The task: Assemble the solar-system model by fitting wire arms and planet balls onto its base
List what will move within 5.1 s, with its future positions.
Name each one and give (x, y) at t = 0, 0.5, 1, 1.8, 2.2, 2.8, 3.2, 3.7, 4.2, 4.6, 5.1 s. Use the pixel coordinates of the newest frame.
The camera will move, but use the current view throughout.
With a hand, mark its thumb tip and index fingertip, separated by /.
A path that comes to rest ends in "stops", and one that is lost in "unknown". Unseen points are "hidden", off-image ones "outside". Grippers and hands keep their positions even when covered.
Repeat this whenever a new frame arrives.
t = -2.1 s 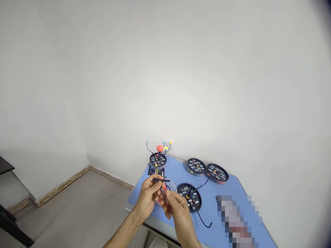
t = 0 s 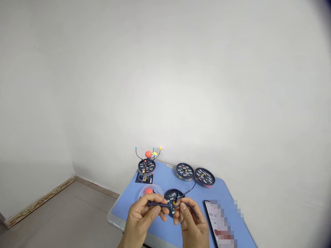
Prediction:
black straight arm connector: (158, 205) (160, 207) (161, 209) (162, 212) (164, 213) (164, 213) (165, 213) (164, 215) (163, 227) (176, 203) (178, 185)
long curved black wire arm: (186, 205) (188, 208) (188, 208) (191, 214) (195, 217) (190, 218) (190, 218) (187, 218) (187, 226) (189, 187) (177, 169)
left hand: (161, 204)/(164, 202) (164, 207)/(166, 207) (163, 208)/(165, 209) (162, 211)/(165, 210) (162, 212)/(165, 212) (160, 208)/(165, 209) (161, 209)/(165, 209) (161, 212)/(163, 215) (163, 226)/(165, 225) (174, 191)/(179, 202) (182, 179)/(178, 184)
right hand: (182, 202)/(181, 200) (184, 207)/(180, 209) (183, 209)/(179, 211) (187, 212)/(183, 215) (191, 215)/(186, 219) (189, 216)/(181, 222) (188, 216)/(181, 223) (183, 214)/(178, 224) (183, 226)/(179, 227) (183, 188)/(184, 191) (181, 175)/(180, 176)

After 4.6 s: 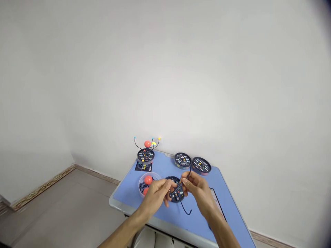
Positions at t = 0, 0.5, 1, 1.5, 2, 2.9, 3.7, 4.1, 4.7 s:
black straight arm connector: (175, 189) (176, 173) (176, 175) (174, 179) (175, 181) (170, 178) stops
long curved black wire arm: (188, 175) (176, 158) (173, 162) (171, 166) (172, 169) (169, 169) stops
left hand: (173, 179)/(178, 188) (181, 167)/(177, 172) (179, 170)/(175, 174) (175, 173)/(175, 175) (176, 178)/(175, 181) (146, 174)/(149, 173) (141, 186)/(145, 187) (142, 185)/(145, 187) (145, 176)/(148, 173)
right hand: (182, 176)/(183, 179) (180, 164)/(179, 165) (179, 180)/(176, 180) (179, 183)/(176, 185) (179, 187)/(176, 189) (184, 177)/(183, 179) unknown

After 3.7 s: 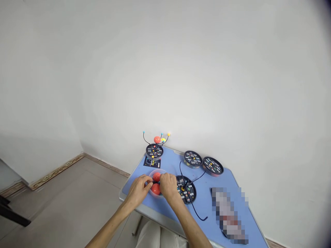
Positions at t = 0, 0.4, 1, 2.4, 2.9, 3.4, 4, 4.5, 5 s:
short curved black wire arm: hidden hidden (162, 178) (186, 178) (185, 179) (174, 184) (176, 185) (176, 183) (180, 186)
black straight arm connector: hidden hidden hidden hidden hidden hidden hidden (162, 180) (164, 187)
left hand: (151, 182)/(154, 184) (152, 182)/(155, 184) (155, 174)/(158, 170) (163, 179)/(165, 182) (154, 178)/(153, 181) (152, 179)/(156, 183) (154, 180)/(157, 183) (164, 177)/(166, 177) (165, 188)/(165, 188)

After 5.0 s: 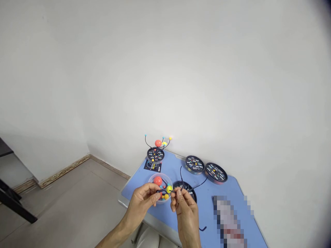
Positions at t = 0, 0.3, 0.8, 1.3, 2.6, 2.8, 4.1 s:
short curved black wire arm: (177, 191) (178, 195) (182, 200) (182, 203) (193, 208) (194, 210) (189, 210)
black straight arm connector: (161, 191) (160, 193) (162, 200) (164, 204) (173, 206) (173, 209) (174, 210)
left hand: (162, 191)/(162, 191) (161, 195)/(161, 193) (165, 204)/(166, 199) (166, 205)/(168, 202) (177, 209)/(178, 204) (176, 211)/(179, 207) (176, 213)/(179, 207)
right hand: (178, 189)/(174, 191) (180, 191)/(175, 193) (183, 197)/(177, 200) (183, 199)/(177, 203) (195, 205)/(187, 206) (195, 207)/(187, 207) (189, 207)/(181, 207)

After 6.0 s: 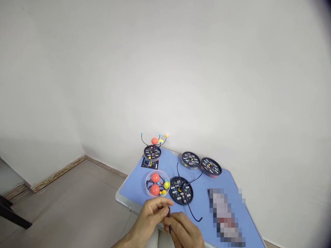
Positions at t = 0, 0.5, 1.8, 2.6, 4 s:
short curved black wire arm: (169, 212) (176, 189) (176, 179) (175, 180) hidden
black straight arm connector: (170, 227) (181, 196) (182, 180) (182, 181) (185, 187)
left hand: (172, 207)/(175, 206) (182, 190)/(184, 184) (187, 179)/(184, 178) (186, 180)/(185, 179) (155, 187)/(160, 184)
right hand: (174, 222)/(163, 217) (185, 194)/(177, 195) (189, 181)/(183, 180) (189, 181)/(183, 183) (188, 184)/(183, 184)

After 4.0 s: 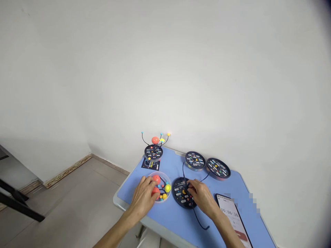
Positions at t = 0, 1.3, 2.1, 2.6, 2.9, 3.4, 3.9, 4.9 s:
black straight arm connector: hidden (162, 180) (156, 179) (152, 194) (144, 185) (145, 186) (144, 185) (146, 179)
left hand: (155, 190)/(160, 187) (160, 180)/(159, 182) (159, 175)/(156, 179) (154, 188)/(151, 194) (146, 180)/(143, 186) (147, 180)/(146, 187) (146, 180)/(146, 186) (148, 182)/(149, 174)
right hand: (191, 187)/(186, 188) (181, 234)/(173, 232) (163, 214)/(160, 212) (151, 208)/(151, 202) (166, 194)/(160, 196) (162, 184)/(158, 187) (162, 182)/(158, 182) (152, 178)/(152, 178)

